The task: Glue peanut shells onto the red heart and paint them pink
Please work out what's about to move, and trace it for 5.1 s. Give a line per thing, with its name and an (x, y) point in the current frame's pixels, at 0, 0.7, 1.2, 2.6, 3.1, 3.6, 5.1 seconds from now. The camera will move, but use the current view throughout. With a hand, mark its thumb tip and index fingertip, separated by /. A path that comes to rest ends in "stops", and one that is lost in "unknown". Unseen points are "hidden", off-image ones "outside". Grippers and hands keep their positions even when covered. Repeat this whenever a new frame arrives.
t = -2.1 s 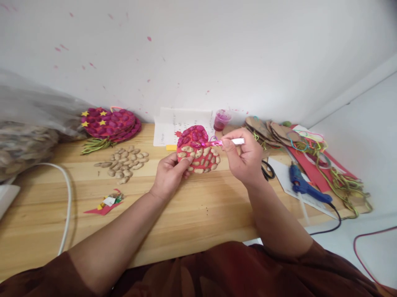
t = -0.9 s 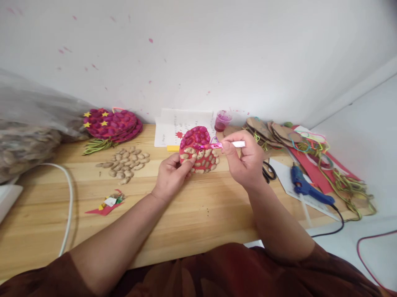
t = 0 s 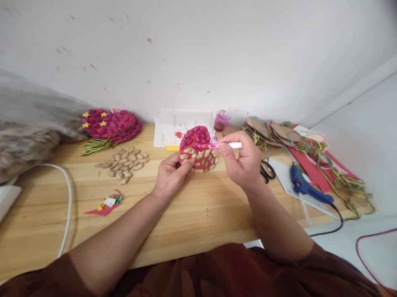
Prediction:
white-handled paintbrush: (221, 146) (226, 145) (223, 146) (224, 147) (224, 148) (222, 149) (229, 145)
right hand: (222, 146)/(220, 146) (226, 144)/(225, 145) (223, 147)/(222, 146) (222, 143)/(227, 148) (224, 144)/(227, 150) (221, 145)/(223, 151) (230, 138)/(232, 147)

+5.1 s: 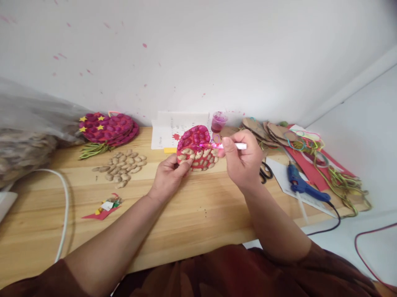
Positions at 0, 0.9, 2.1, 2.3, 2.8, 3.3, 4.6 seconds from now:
right hand: (225, 138)/(228, 148) (224, 143)/(226, 150) (224, 138)/(227, 147) (221, 139)/(224, 146) (221, 141)/(224, 149) (220, 143)/(222, 150) (217, 146)/(219, 152)

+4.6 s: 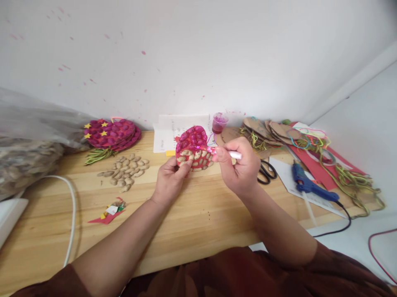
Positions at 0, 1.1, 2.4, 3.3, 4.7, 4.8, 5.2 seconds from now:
right hand: (217, 149)/(220, 154) (217, 147)/(220, 153) (220, 146)/(222, 149) (217, 146)/(219, 151) (219, 143)/(222, 149) (216, 145)/(220, 151) (224, 140)/(226, 145)

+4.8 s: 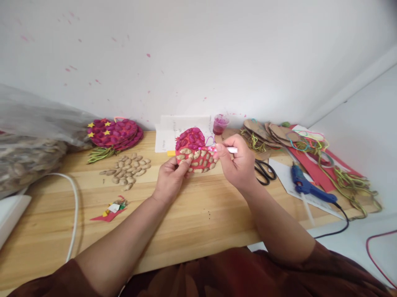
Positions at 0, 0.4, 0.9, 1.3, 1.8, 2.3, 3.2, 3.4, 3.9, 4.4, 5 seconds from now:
red heart covered with peanut shells: (194, 150) (195, 150) (189, 148) (187, 147) (187, 147) (185, 145) (187, 147) stops
white-handled paintbrush: (216, 149) (223, 146) (241, 130) (232, 110) (225, 117) (227, 118) (227, 142) (224, 144) (221, 146) stops
left hand: (192, 159)/(188, 167) (194, 158)/(189, 165) (192, 156)/(189, 161) (190, 154)/(188, 159) (189, 154)/(187, 160) (185, 153)/(184, 157) (189, 154)/(186, 160) (190, 154)/(186, 160) (189, 155)/(186, 163) stops
right hand: (218, 145)/(221, 151) (226, 140)/(227, 145) (247, 119)/(248, 128) (232, 106)/(233, 109) (219, 116)/(225, 118) (228, 113)/(230, 115) (228, 137)/(230, 141) (225, 141)/(226, 143) (221, 145)/(223, 145) (219, 146)/(220, 148) (220, 146)/(220, 148)

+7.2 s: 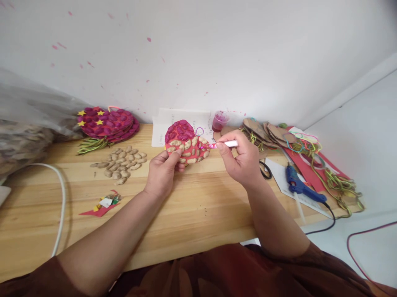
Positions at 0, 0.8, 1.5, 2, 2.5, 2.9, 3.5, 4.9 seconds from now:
right hand: (219, 143)/(219, 146) (222, 142)/(223, 145) (223, 139)/(225, 144) (226, 138)/(228, 142) stops

